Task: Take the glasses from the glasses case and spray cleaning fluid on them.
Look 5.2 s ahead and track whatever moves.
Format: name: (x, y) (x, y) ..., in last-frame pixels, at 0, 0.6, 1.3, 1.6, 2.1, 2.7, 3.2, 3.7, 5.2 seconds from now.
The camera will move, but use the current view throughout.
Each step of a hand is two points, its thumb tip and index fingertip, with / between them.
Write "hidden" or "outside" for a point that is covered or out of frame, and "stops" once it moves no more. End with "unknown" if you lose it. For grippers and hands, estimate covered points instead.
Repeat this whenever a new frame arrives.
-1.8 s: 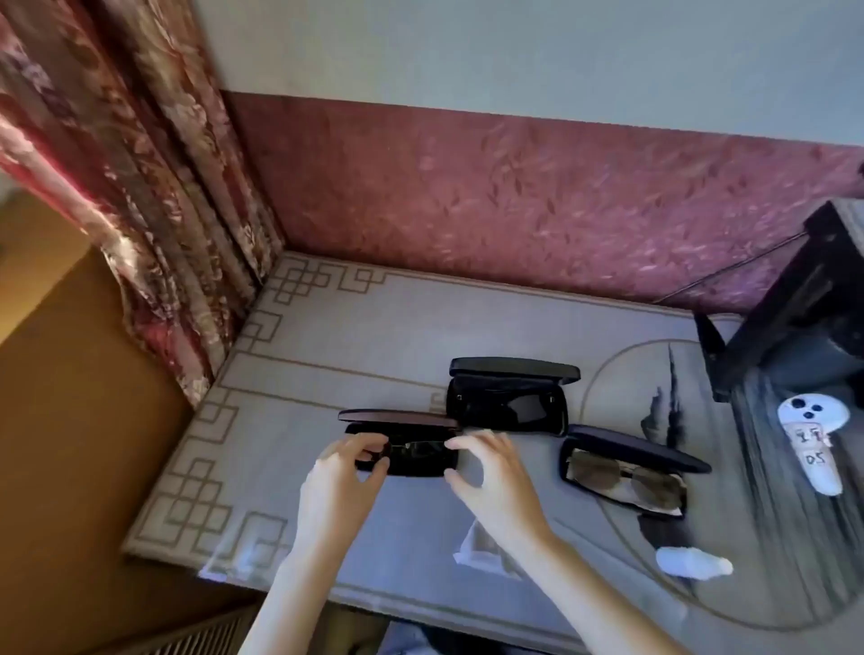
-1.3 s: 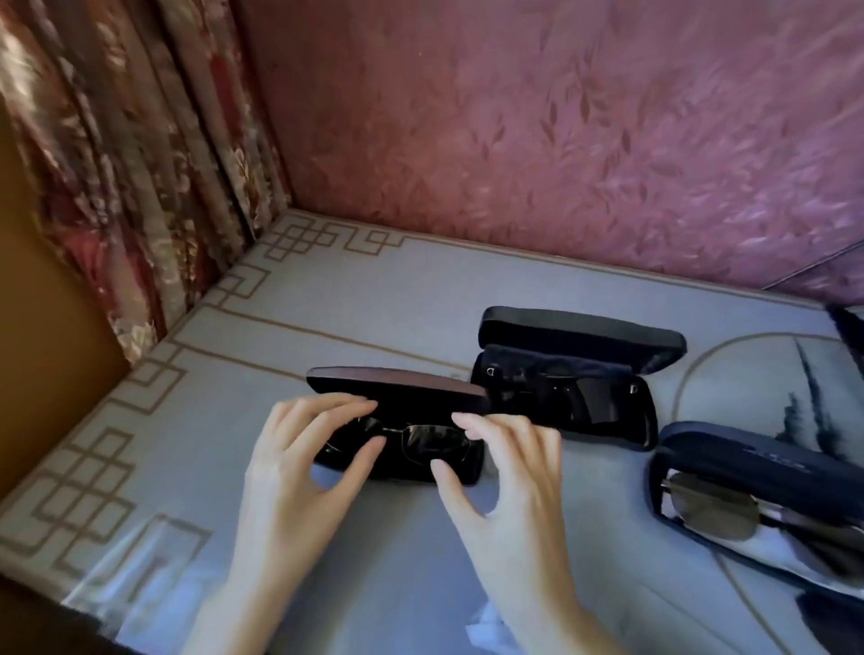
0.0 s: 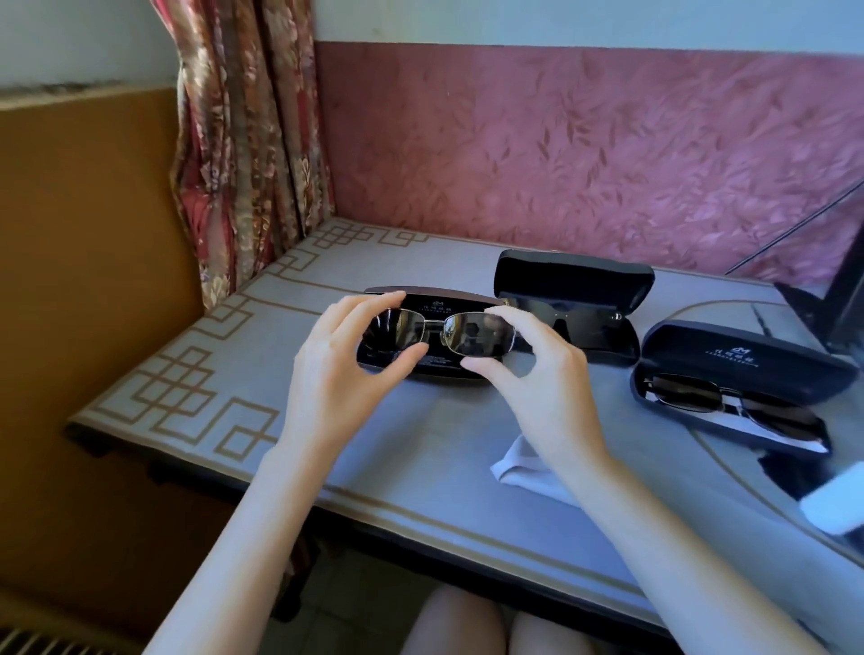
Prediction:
metal-framed sunglasses: (436, 331) (516, 334) (555, 341) (580, 346) (678, 390) (708, 395) (680, 400) (665, 399) (594, 385)
small white spray bottle: (837, 501) (837, 501) (837, 501) (837, 501) (837, 501) outside outside (834, 469) outside
left hand: (420, 342)/(403, 294) (408, 312)/(443, 311) (442, 336)/(465, 314) (529, 398)/(519, 313) (621, 437)/(603, 351) (652, 450)/(619, 353) (631, 451)/(597, 355) (619, 451)/(585, 356) (566, 435)/(527, 352)
right hand: (465, 357)/(481, 314) (557, 386)/(556, 325) (608, 393)/(594, 317) (619, 397)/(622, 320) outside outside/(847, 387) (836, 467)/(807, 364) (722, 439)/(743, 387) (725, 422)/(795, 347)

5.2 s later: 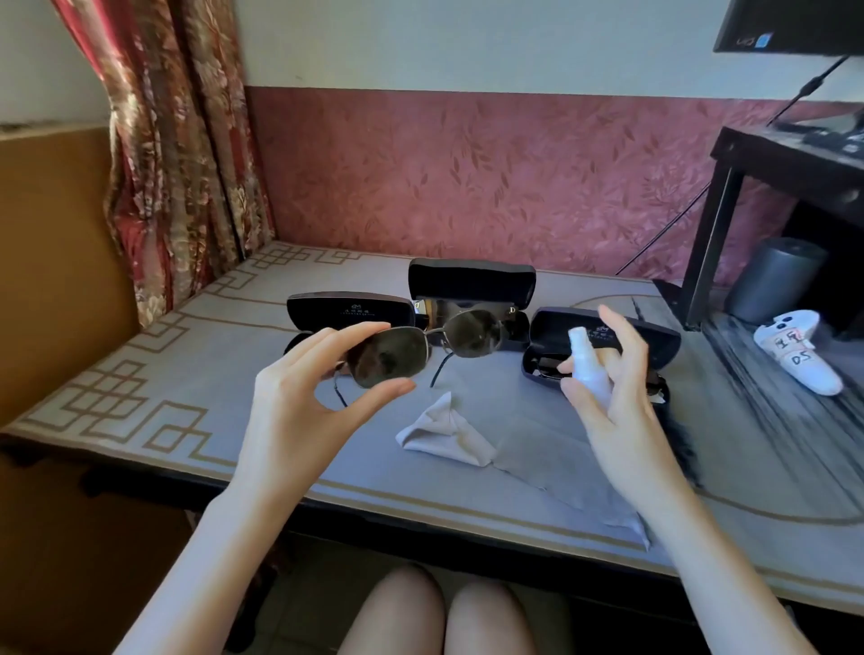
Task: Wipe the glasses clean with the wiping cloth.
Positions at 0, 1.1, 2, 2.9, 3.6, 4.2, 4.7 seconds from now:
metal-framed sunglasses: (433, 340) (396, 341) (372, 341) (383, 343) (387, 344) (381, 340) (389, 343)
small white spray bottle: (590, 373) (557, 400) stops
grey wiping cloth: (560, 473) (560, 473) (382, 354) (433, 377) (431, 383) (436, 379) (411, 366)
left hand: (416, 382)/(391, 323) (369, 384)/(350, 320) (338, 381)/(328, 318) (345, 373)/(341, 316) (349, 372)/(337, 312) (338, 362)/(327, 306) (352, 373)/(339, 310)
right hand: (565, 376)/(592, 309) (499, 443)/(497, 442) (422, 298)/(412, 310) (397, 313)/(449, 360) (409, 377)/(436, 366) (453, 345)/(421, 327) (421, 350)/(415, 337)

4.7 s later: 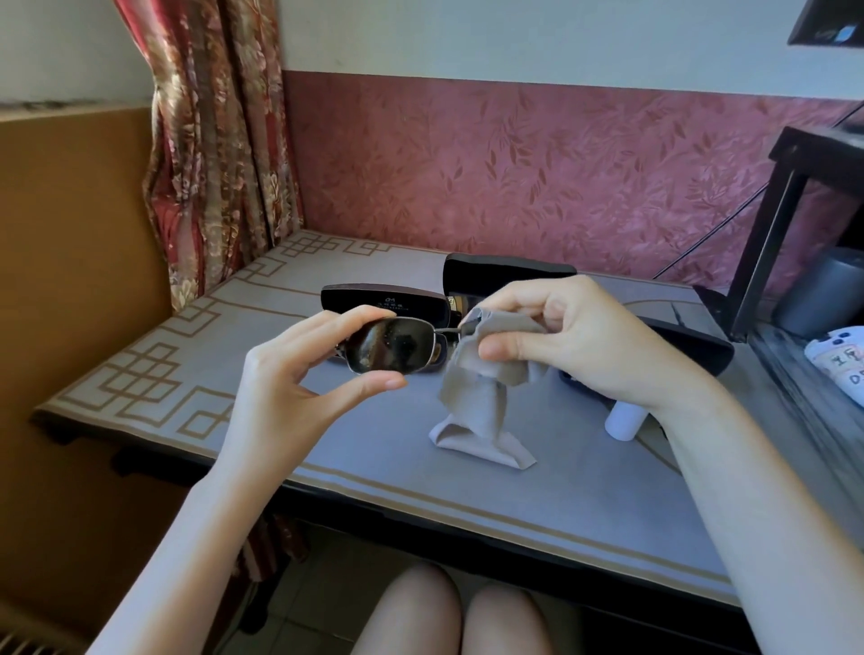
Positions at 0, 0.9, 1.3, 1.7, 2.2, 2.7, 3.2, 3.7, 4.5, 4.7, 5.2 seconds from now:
metal-framed sunglasses: (443, 343) (452, 348) (460, 347) (455, 342) (461, 344) (467, 342) (472, 331) (476, 336) (467, 337) (474, 345) (478, 348)
grey wiping cloth: (483, 371) (431, 364) (425, 368) (390, 386) (405, 376) (422, 369) (426, 355) (430, 356) (407, 377) (420, 373) (435, 373)
left hand: (404, 373)/(391, 305) (413, 381)/(399, 314) (424, 326)/(421, 270) (394, 334)/(414, 321) (449, 307)/(413, 350) (461, 350)/(439, 341) (424, 318)/(437, 307) (464, 309)/(435, 339) (429, 378)/(418, 347) (461, 344)/(418, 356) (460, 361)/(463, 344)
right hand: (474, 351)/(468, 338) (485, 391)/(475, 332) (473, 387)/(463, 325) (484, 383)/(481, 315) (479, 379)/(478, 315) (482, 379)/(483, 317) (490, 370)/(494, 308) (486, 372)/(488, 310) (489, 375)/(490, 314) (491, 381)/(489, 322) (490, 386)/(495, 321)

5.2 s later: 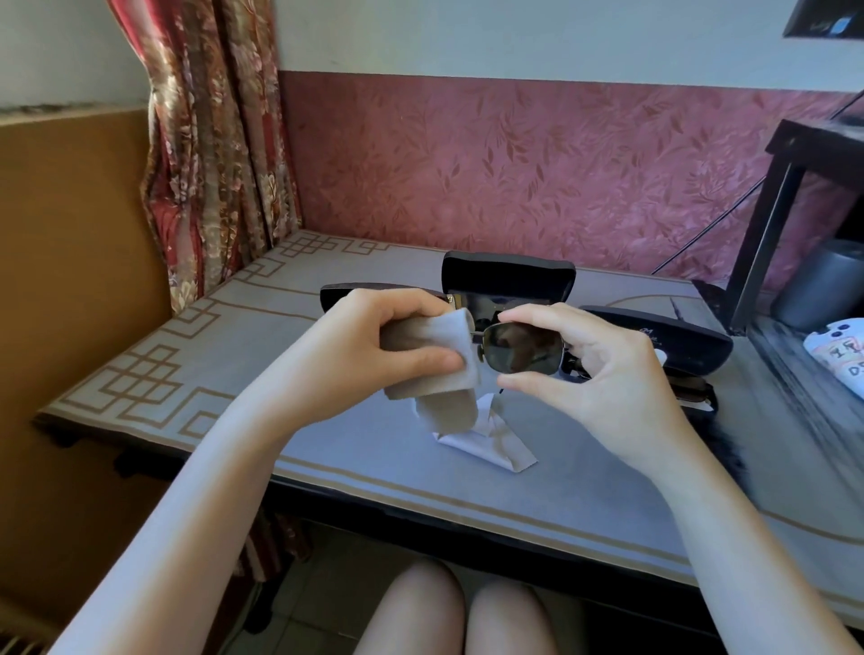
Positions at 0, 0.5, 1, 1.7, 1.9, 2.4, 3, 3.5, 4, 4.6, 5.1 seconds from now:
metal-framed sunglasses: (477, 344) (475, 343) (468, 343) (474, 345) (472, 349) (479, 343) (474, 346) (482, 351) (482, 343) (487, 349) (494, 341)
grey wiping cloth: (435, 370) (433, 368) (416, 366) (430, 366) (425, 372) (434, 365) (424, 378) (429, 383) (422, 376) (438, 363) (422, 374)
left hand: (459, 358)/(462, 341) (457, 307)/(444, 342) (415, 335)/(428, 333) (452, 313)/(445, 340) (438, 334)/(443, 341) (461, 311)/(444, 344) (451, 370)/(441, 346) (454, 374)/(462, 348) (406, 341)/(440, 321) (473, 317)/(428, 351) (418, 324)/(443, 326)
right hand: (489, 382)/(493, 318) (490, 380)/(491, 314) (490, 379)/(489, 315) (495, 381)/(496, 316) (492, 388)/(495, 325) (493, 380)/(498, 313) (497, 379)/(497, 317) (507, 391)/(509, 323) (512, 385)/(509, 319) (503, 386)/(508, 321) (526, 383)/(526, 315)

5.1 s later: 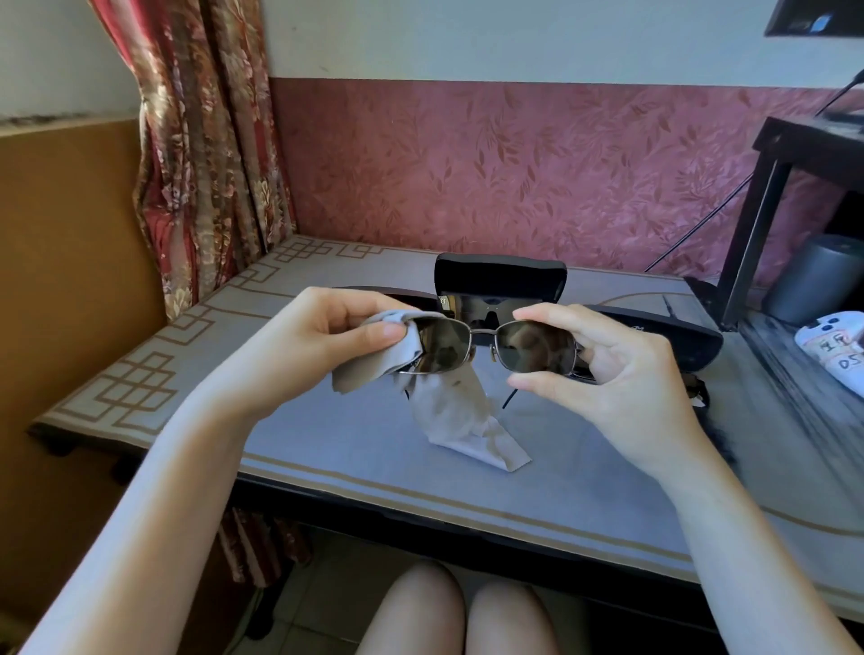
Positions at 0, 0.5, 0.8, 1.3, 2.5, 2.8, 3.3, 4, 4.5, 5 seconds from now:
metal-framed sunglasses: (482, 342) (476, 351) (489, 347) (479, 353) (481, 357) (492, 350) (489, 345) (488, 349) (505, 324) (488, 320)
grey wiping cloth: (412, 375) (418, 383) (434, 374) (425, 388) (432, 389) (445, 374) (424, 382) (421, 376) (338, 327) (369, 415)
left hand: (407, 326)/(432, 328) (456, 379)/(438, 353) (483, 353)/(445, 346) (438, 373)/(459, 351) (452, 375)/(454, 361) (478, 327)/(449, 357) (411, 349)/(444, 327) (431, 323)/(439, 349) (322, 304)/(339, 296) (391, 402)/(376, 345)
right hand: (514, 382)/(513, 315) (499, 382)/(499, 320) (499, 381)/(504, 319) (507, 391)/(508, 326) (503, 391)/(501, 332) (509, 388)/(513, 324) (515, 384)/(517, 322) (514, 389)/(516, 325) (526, 368)/(536, 311) (501, 359)/(512, 300)

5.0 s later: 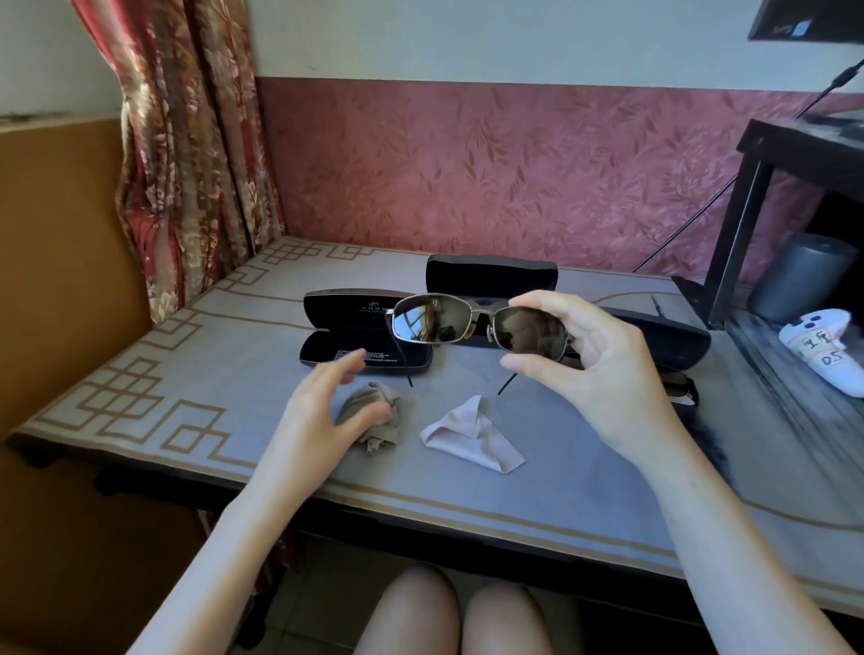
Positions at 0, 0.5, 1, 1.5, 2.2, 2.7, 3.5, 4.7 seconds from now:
metal-framed sunglasses: (482, 323) (436, 337) (408, 325) (403, 330) (421, 342) (426, 346) (435, 350) (436, 339)
pale lilac wiping cloth: (471, 438) (471, 438) (471, 438) (483, 421) (472, 346) (490, 380) (472, 372) (467, 369)
left hand: (384, 406)/(368, 348) (399, 375)/(391, 300) (377, 362)/(366, 299) (371, 367)/(361, 302) (387, 375)/(378, 311) (392, 379)/(384, 318) (403, 383)/(396, 319) (400, 372)/(392, 304)
right hand: (495, 361)/(505, 303) (460, 376)/(461, 321) (511, 361)/(513, 334) (488, 389)/(488, 397) (445, 320)/(441, 332) (473, 344)/(461, 329) (459, 401)/(471, 377) (457, 334)/(468, 364)

